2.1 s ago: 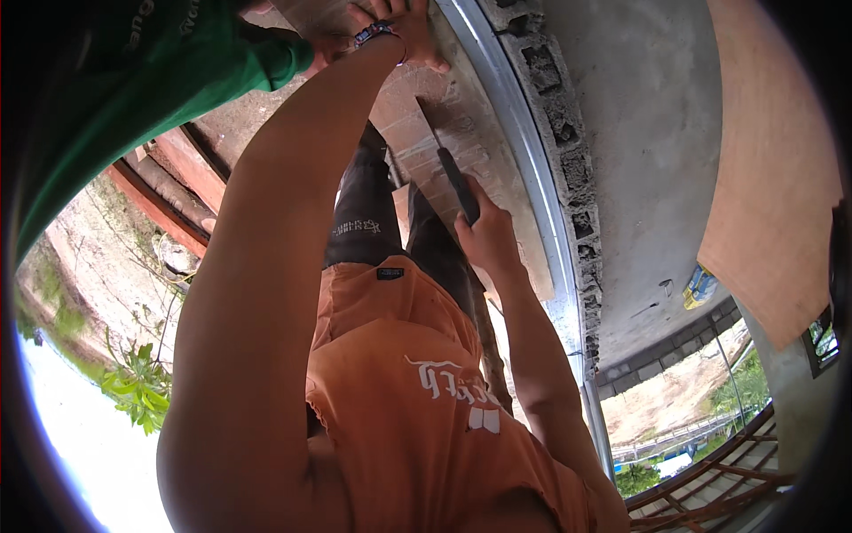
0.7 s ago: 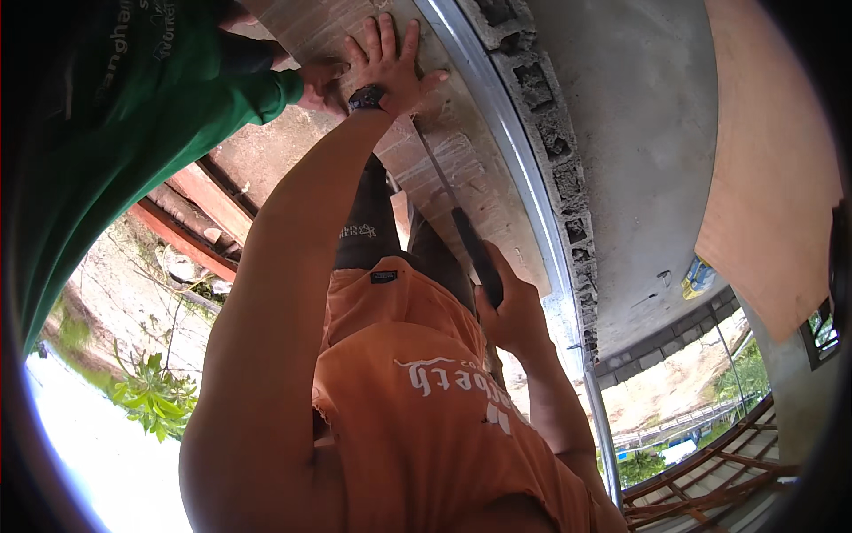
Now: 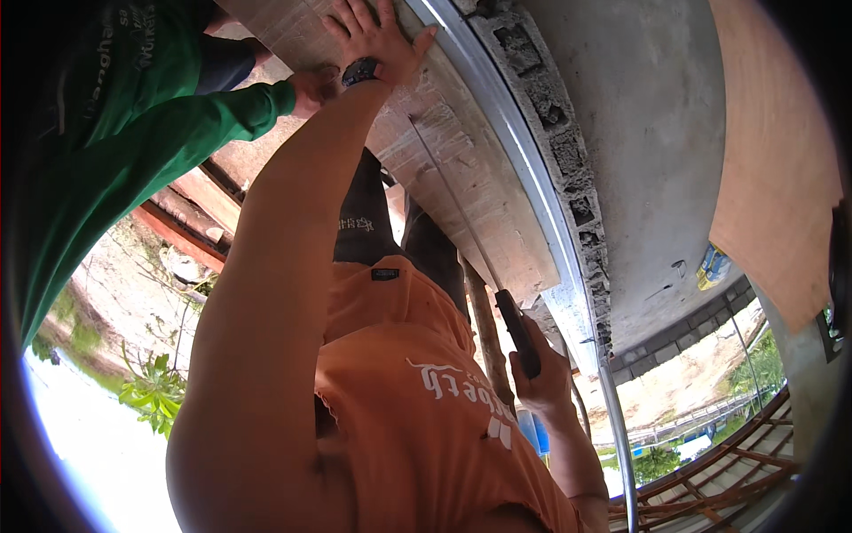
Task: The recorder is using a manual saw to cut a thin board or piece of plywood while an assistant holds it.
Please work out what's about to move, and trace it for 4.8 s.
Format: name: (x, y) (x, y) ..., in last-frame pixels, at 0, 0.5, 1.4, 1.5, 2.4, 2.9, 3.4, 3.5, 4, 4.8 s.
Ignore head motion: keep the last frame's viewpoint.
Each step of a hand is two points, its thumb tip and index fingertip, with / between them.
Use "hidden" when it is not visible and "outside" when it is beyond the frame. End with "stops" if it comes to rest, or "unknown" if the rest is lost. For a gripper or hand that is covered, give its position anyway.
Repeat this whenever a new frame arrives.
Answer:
hand saw with black handle: (482, 253) (481, 247) (455, 206) (475, 243) (451, 205) (457, 212) (456, 206) (476, 249) (480, 254) (467, 210)
right hand: (509, 347)/(520, 305) (507, 332)/(516, 292) (479, 279)/(489, 239) (500, 326)/(508, 287) (470, 275)/(481, 234) (475, 282)/(484, 242) (473, 275)/(484, 237) (498, 334)/(507, 296) (505, 340)/(514, 303) (481, 266)/(491, 229)

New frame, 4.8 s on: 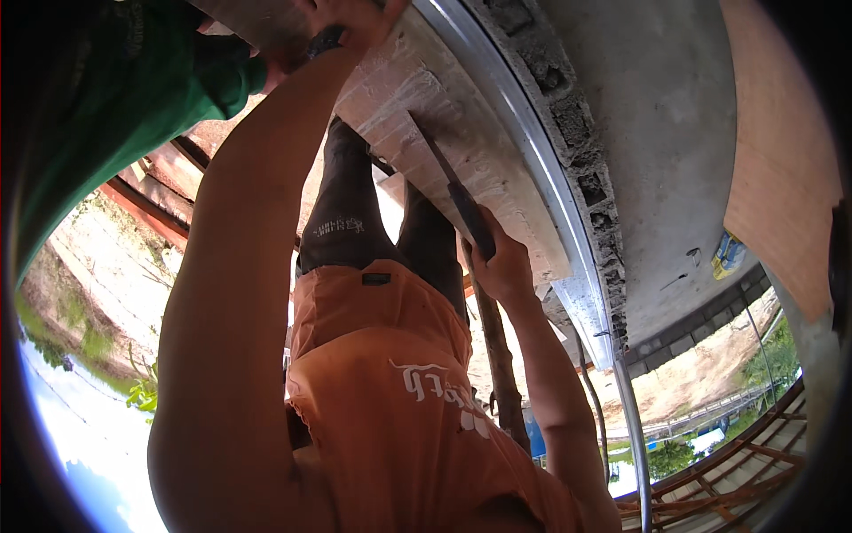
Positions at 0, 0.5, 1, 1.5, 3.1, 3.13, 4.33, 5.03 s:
hand saw with black handle: (455, 185) (444, 164) (477, 221) (448, 182) (394, 92) (397, 97) (400, 99) (407, 113)
right hand: (476, 245)/(484, 203) (457, 219)/(467, 181) (500, 296)/(509, 254) (465, 245)/(477, 202) (408, 152)/(417, 109) (403, 155)/(413, 111) (418, 159)/(428, 108) (423, 164)/(429, 119)

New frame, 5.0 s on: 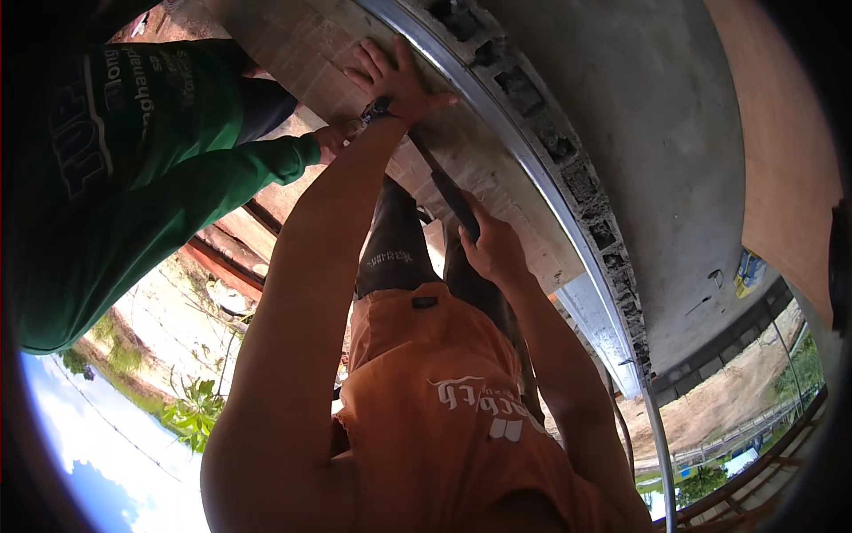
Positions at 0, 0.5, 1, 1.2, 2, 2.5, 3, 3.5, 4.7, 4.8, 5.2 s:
hand saw with black handle: (447, 187) (445, 178) (445, 176) (484, 243) (456, 197) (484, 229) (459, 214) (479, 241) (495, 262) (482, 233) (493, 256)
left hand: (451, 102)/(392, 38) (451, 102)/(400, 31) (464, 110)/(422, 36) (451, 111)/(405, 43) unknown
right hand: (462, 230)/(466, 192) (466, 240)/(472, 201) (466, 227)/(472, 191) (510, 310)/(517, 265) (481, 254)/(488, 214) (512, 298)/(519, 257) (478, 272)/(484, 233) (504, 313)/(511, 269) (518, 329)/(527, 287) (503, 295)/(511, 256) (512, 318)/(520, 281)

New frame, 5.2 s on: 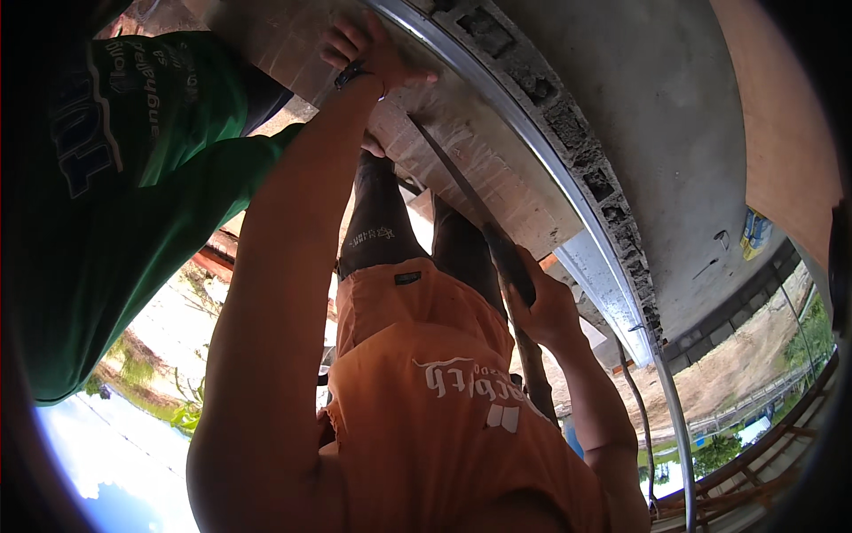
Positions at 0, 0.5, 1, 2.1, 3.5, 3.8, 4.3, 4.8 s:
hand saw with black handle: (481, 212) (452, 173) (433, 184) (479, 255) (445, 195) (456, 187) (459, 197) (435, 171)
right hand: (507, 280)/(513, 238) (477, 234)/(481, 195) (458, 245)/(462, 210) (512, 338)/(523, 298) (468, 259)/(474, 218) (483, 248)/(490, 216) (485, 256)/(490, 222) (445, 211)/(453, 177)

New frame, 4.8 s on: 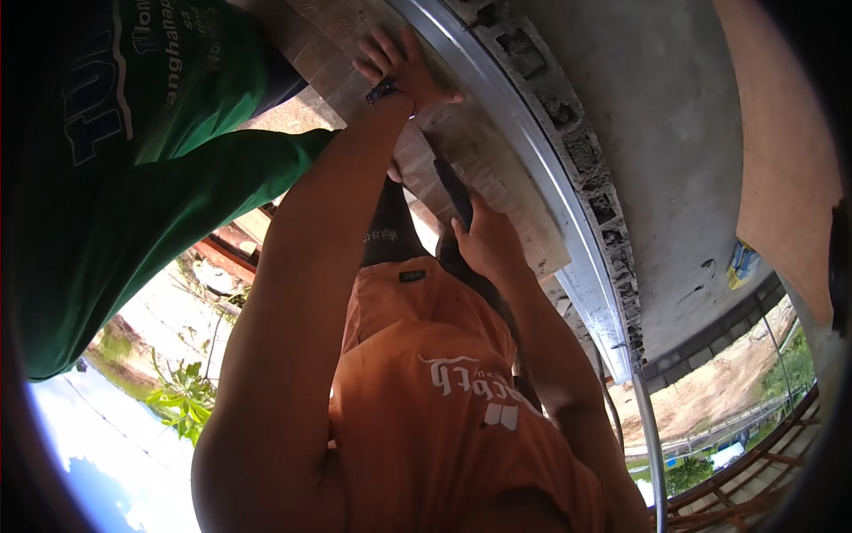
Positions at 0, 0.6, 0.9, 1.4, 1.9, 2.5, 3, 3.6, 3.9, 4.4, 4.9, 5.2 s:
hand saw with black handle: (449, 177) (443, 164) (433, 173) (459, 180) (460, 179) (501, 252) (459, 184) (452, 179) (484, 235) (497, 252) (504, 260) (454, 177)
left hand: (456, 94)/(401, 23) (452, 87)/(397, 16) (450, 84)/(393, 15) (448, 87)/(392, 18) (448, 85)/(364, 42) (443, 84)/(370, 28) unknown
right hand: (455, 217)/(465, 184) (441, 206)/(459, 171) (434, 227)/(446, 177) (477, 237)/(483, 192) (482, 229)/(489, 196) (529, 333)/(540, 293) (486, 252)/(490, 214) (478, 245)/(483, 203) (509, 303)/(514, 264) (519, 319)/(523, 278) (531, 332)/(537, 296) (473, 229)/(478, 192)

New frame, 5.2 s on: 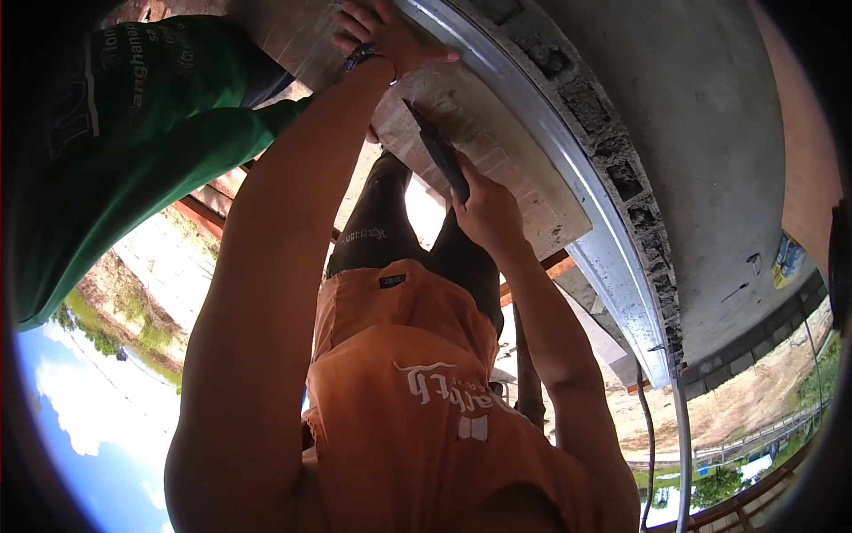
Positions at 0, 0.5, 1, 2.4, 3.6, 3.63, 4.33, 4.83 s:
hand saw with black handle: (439, 149) (467, 182) (458, 176) (467, 180) (517, 246) (521, 254) (489, 197) (517, 234)
right hand: (465, 207)/(469, 164) (491, 238)/(495, 194) (483, 239)/(486, 195) (498, 230)/(503, 188) (537, 305)/(541, 264) (546, 320)/(550, 279) (515, 259)/(522, 218) (541, 298)/(546, 260)

